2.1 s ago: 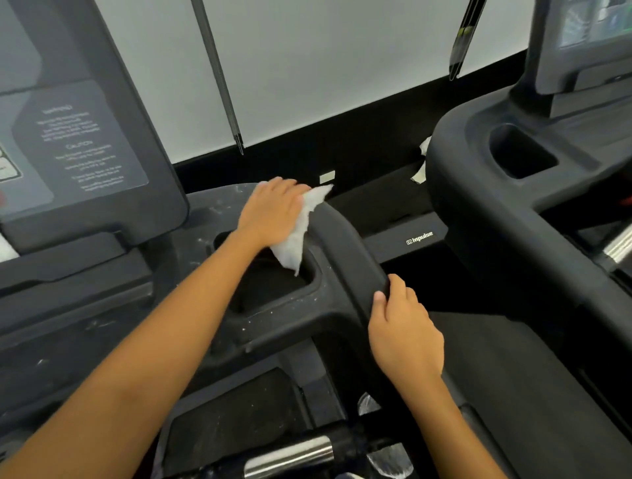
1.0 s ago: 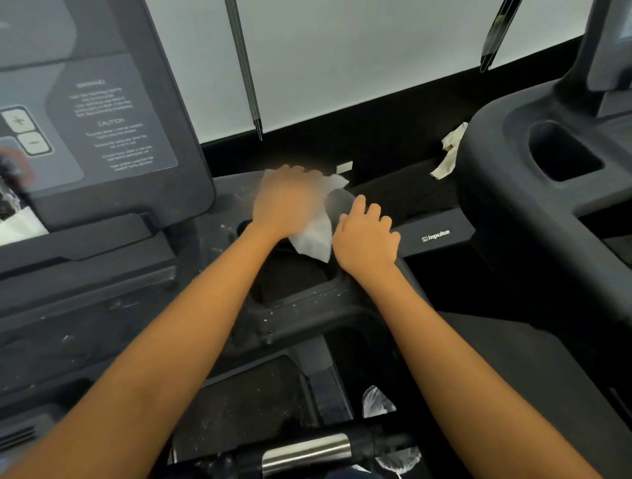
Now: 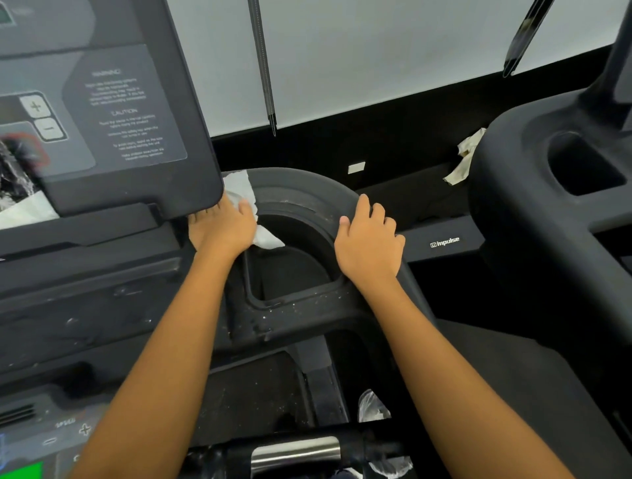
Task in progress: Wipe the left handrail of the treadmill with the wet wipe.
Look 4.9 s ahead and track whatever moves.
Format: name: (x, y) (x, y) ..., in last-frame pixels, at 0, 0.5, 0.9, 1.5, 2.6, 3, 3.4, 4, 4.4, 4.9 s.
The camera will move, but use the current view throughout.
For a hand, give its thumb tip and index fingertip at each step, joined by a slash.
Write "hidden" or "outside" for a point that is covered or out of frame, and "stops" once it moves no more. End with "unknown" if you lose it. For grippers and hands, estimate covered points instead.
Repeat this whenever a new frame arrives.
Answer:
white wet wipe: (243, 205) (303, 198) (254, 216) (305, 225) (351, 224) (349, 245) (352, 248) (357, 236) (368, 246) (363, 257)
left hand: (236, 200)/(207, 184) (325, 201)/(310, 171) (249, 208)/(225, 182) (338, 246)/(333, 225) (347, 236)/(336, 216) (333, 254)/(339, 238) (360, 271)/(354, 245) (348, 244)/(344, 243) (348, 251)/(354, 247) (350, 257)/(355, 249)
right hand: (346, 218)/(369, 195) (347, 212)/(367, 195) (342, 213)/(368, 197) (353, 209)/(365, 198) (395, 223)/(383, 212) (416, 220)/(404, 212) (406, 231)/(399, 221) (404, 232)/(397, 221) (403, 233)/(397, 221) (387, 238)/(380, 225)

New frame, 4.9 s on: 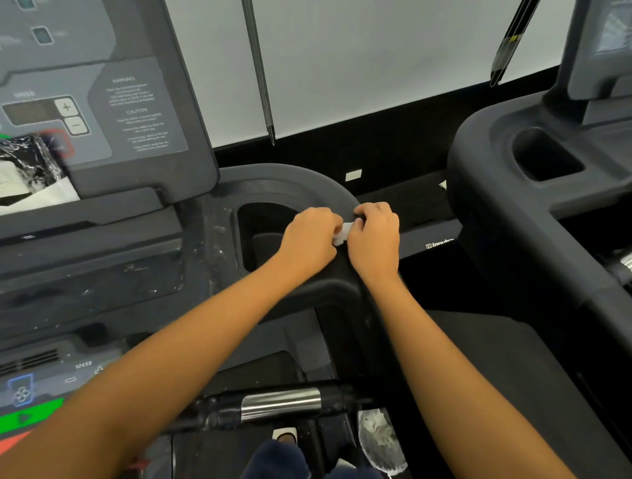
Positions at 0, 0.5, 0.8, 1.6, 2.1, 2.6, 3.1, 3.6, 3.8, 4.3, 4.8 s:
white wet wipe: (343, 234) (360, 272) (371, 332) (343, 251) (330, 252) (239, 269) (232, 204) (229, 229) (226, 206) (224, 222) (221, 203)
left hand: (330, 234)/(335, 228) (342, 288)/(351, 285) (361, 343)/(363, 351) (335, 256)/(339, 258) (322, 266)/(326, 264) (222, 281)/(233, 272) (220, 217)/(222, 213) (220, 248)/(228, 244) (213, 221)/(220, 208) (219, 249)/(225, 253) (217, 232)/(227, 223)
right hand: (364, 217)/(358, 207) (377, 216)/(366, 209) (378, 216)/(373, 206) (378, 216)/(378, 206) (353, 225)/(356, 212) (347, 228)/(350, 212) (343, 228)/(352, 212) (339, 224)/(355, 208) (340, 224)/(356, 208) (348, 226)/(360, 209) (346, 228)/(354, 213)

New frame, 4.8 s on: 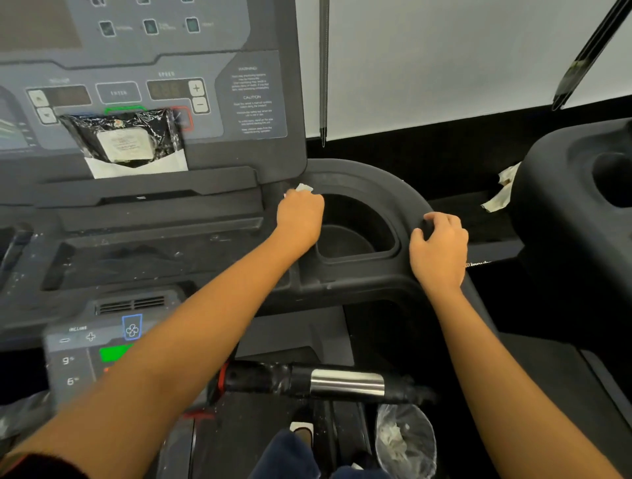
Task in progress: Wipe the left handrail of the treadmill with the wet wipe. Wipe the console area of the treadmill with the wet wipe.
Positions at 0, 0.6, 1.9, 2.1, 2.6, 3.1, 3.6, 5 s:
white wet wipe: (302, 190) (310, 217) (289, 244) (282, 231) (273, 218) (281, 223) (282, 221) (307, 277)
left hand: (295, 216)/(304, 209) (302, 229)/(302, 224) (287, 234)/(285, 234) (249, 225)/(251, 225) (230, 230)/(233, 225) (229, 241)/(246, 239) (243, 236)/(255, 230) (238, 248)/(228, 252)
right hand: (420, 228)/(428, 214) (337, 225)/(325, 212) (292, 233)/(286, 233) (297, 224)/(298, 229) (253, 242)/(277, 210) (258, 242)/(283, 213) (261, 246)/(280, 215) (307, 288)/(303, 289)

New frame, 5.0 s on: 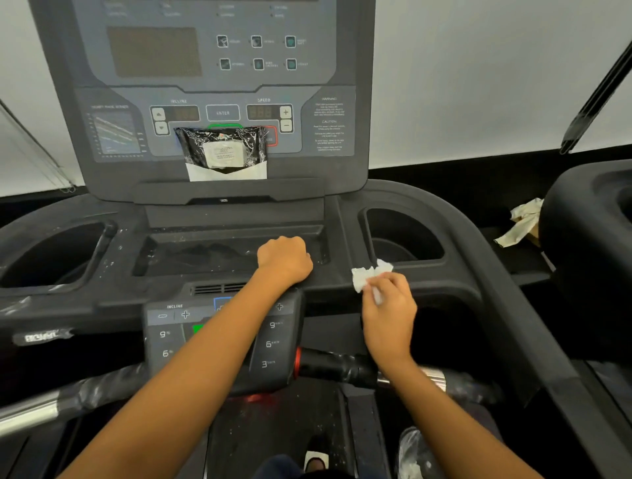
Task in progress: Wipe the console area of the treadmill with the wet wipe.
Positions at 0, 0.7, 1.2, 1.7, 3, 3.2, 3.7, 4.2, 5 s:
white wet wipe: (370, 277) (339, 303) (344, 295) (328, 300) (308, 235) (225, 242) (276, 249) (302, 258) (288, 248)
left hand: (304, 249)/(292, 254) (314, 255)/(301, 252) (310, 257)/(301, 254) (298, 264)/(298, 261) (242, 249)/(248, 254) (198, 251)/(211, 255) (224, 251)/(230, 259) (218, 251)/(227, 260) (234, 246)/(242, 255)
right hand: (370, 286)/(366, 287) (353, 305)/(348, 306) (353, 297)/(346, 305) (336, 299)/(334, 299) (272, 247)/(297, 235) (218, 263)/(228, 260) (270, 247)/(296, 252) (310, 252)/(316, 256) (306, 249)/(311, 253)

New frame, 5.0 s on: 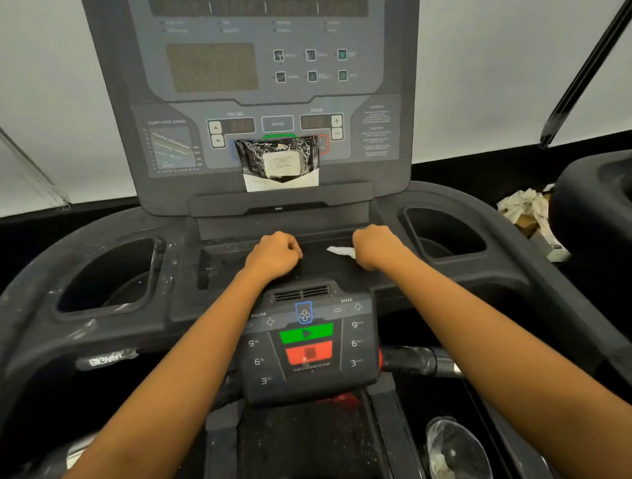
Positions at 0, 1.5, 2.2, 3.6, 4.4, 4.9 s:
white wet wipe: (344, 252) (328, 235) (231, 249) (236, 250) (283, 272) (341, 264)
left hand: (291, 254)/(301, 262) (227, 265)/(205, 238) (227, 265)/(205, 238) (192, 278)/(191, 246) stops
right hand: (362, 251)/(369, 255) (332, 233)/(341, 233) (232, 245)/(242, 241) (231, 247)/(246, 245) (287, 260)/(289, 254) (339, 264)/(356, 247)

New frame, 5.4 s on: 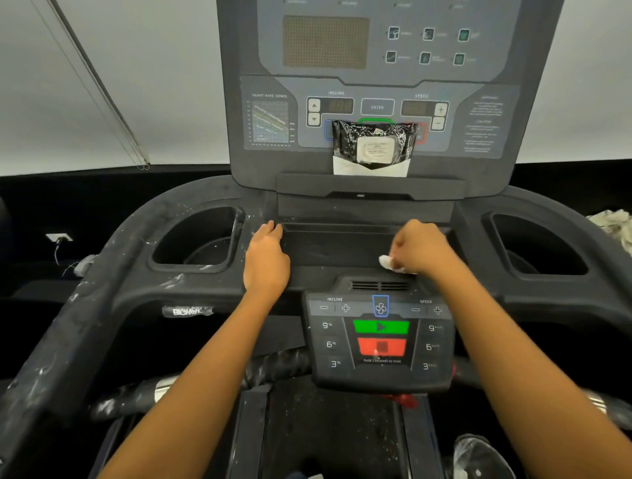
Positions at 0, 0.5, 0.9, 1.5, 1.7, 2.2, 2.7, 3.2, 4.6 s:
white wet wipe: (389, 263) (345, 260) (268, 264) (271, 215) (304, 216) (338, 216) (337, 217) hidden (485, 295)
left hand: (269, 252)/(272, 221) (260, 254)/(272, 225) (263, 237)/(271, 224) (243, 224)/(252, 215) (253, 225)/(260, 217) (251, 238)/(255, 215) (253, 237)/(257, 214) (270, 237)/(276, 219) (412, 254)/(424, 254)
right hand: (386, 262)/(396, 258) (346, 256)/(350, 248) (267, 263)/(273, 264) (284, 216)/(283, 215) (319, 217)/(319, 215) (350, 216)/(349, 218) (350, 219)/(349, 219) (287, 246)/(289, 249) (491, 302)/(486, 299)

